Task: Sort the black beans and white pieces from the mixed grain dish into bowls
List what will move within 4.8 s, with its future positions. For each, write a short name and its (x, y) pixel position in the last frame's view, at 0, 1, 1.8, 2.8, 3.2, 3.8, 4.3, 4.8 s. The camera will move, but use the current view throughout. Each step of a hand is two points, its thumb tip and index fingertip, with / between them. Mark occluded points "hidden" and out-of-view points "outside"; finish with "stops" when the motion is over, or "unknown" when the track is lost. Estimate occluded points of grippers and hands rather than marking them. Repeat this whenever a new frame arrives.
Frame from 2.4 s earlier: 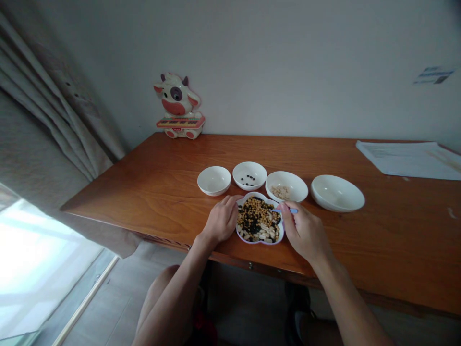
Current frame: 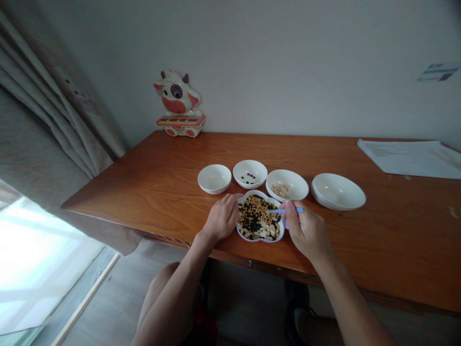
small light blue spoon: (284, 211) (282, 212) (303, 203) (286, 211) (282, 213) (281, 205) (284, 208) (286, 207)
right hand: (286, 206)/(280, 211) (282, 207)/(278, 212) (312, 199)/(298, 202) (285, 205)/(283, 211) (271, 212)/(272, 210) (278, 207)/(273, 204) (282, 207)/(280, 211) (288, 204)/(281, 202)

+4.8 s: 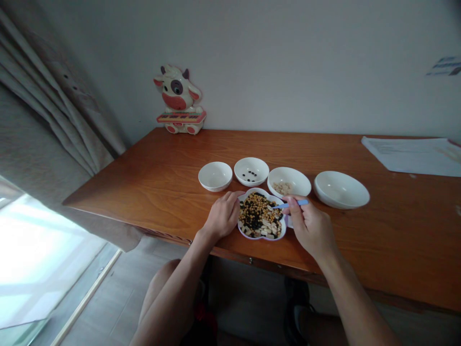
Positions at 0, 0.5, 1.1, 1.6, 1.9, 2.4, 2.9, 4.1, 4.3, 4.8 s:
small light blue spoon: (288, 205) (311, 198) (312, 199) (296, 210) (295, 216) (295, 221) (290, 219) (291, 212) (292, 210) (293, 209)
right hand: (290, 202)/(283, 200) (318, 194)/(305, 194) (319, 195)/(305, 197) (296, 205)/(289, 209) (295, 214)/(290, 215) (295, 222)/(288, 222) (290, 222)/(284, 222) (292, 210)/(286, 213) (294, 204)/(288, 211) (297, 201)/(289, 205)

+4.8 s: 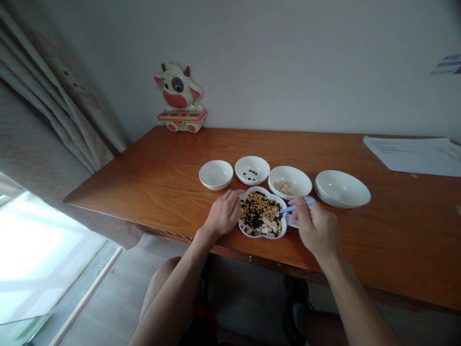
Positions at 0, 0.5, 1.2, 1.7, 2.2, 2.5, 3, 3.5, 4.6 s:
small light blue spoon: (294, 208) (306, 204) (303, 204) (301, 204) (292, 208) stops
right hand: (298, 200)/(290, 204) (311, 197)/(299, 196) unknown

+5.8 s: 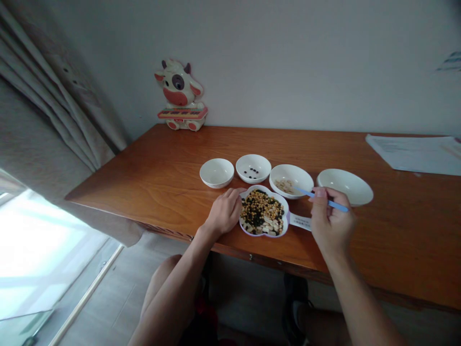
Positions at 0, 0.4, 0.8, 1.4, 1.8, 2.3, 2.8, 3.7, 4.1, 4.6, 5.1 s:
small light blue spoon: (322, 200) (307, 202) (306, 197) (296, 203) (301, 202) (291, 207) (286, 205) (287, 205) (290, 203) (317, 196) (325, 194)
right hand: (317, 192)/(313, 190) (305, 197)/(294, 197) (297, 198)/(296, 192) (288, 203)/(290, 201) (291, 202)/(288, 202) (284, 207)/(282, 207) (279, 204)/(278, 207) (280, 203)/(278, 207) (284, 202)/(280, 205) (314, 191)/(302, 194) (324, 187)/(311, 189)

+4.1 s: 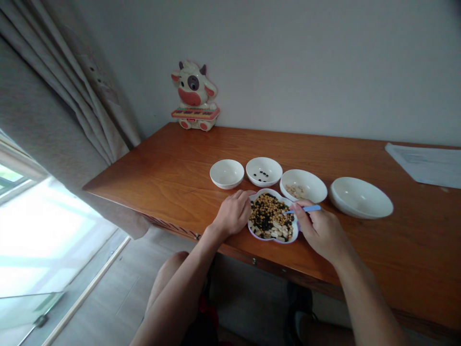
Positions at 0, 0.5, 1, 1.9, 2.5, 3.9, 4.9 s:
small light blue spoon: (302, 210) (331, 205) (340, 202) (338, 202) (329, 202) (315, 211) (299, 215)
right hand: (295, 207)/(291, 210) (329, 198)/(315, 201) (340, 195)/(325, 196) (337, 195)/(323, 195) (324, 196)/(313, 199) (308, 207)/(300, 208) (291, 214)/(286, 217)

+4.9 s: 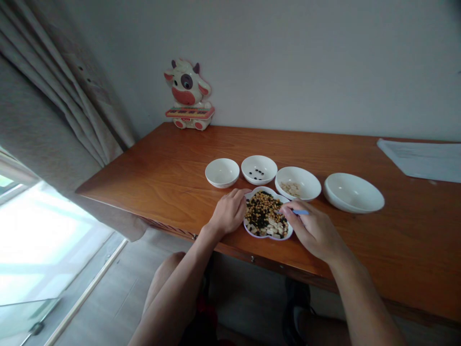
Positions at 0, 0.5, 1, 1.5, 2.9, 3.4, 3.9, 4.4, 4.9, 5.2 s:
small light blue spoon: (293, 211) (306, 204) (329, 199) (322, 198) (312, 208) (297, 215) (297, 213) (298, 213) stops
right hand: (285, 211)/(281, 214) (299, 200)/(291, 205) (328, 191)/(313, 194) (318, 191)/(306, 195) (308, 203)/(297, 209) (292, 211)/(289, 218) (292, 211)/(288, 216) (293, 210)/(288, 213) (290, 209)/(286, 215) (293, 208)/(286, 207)

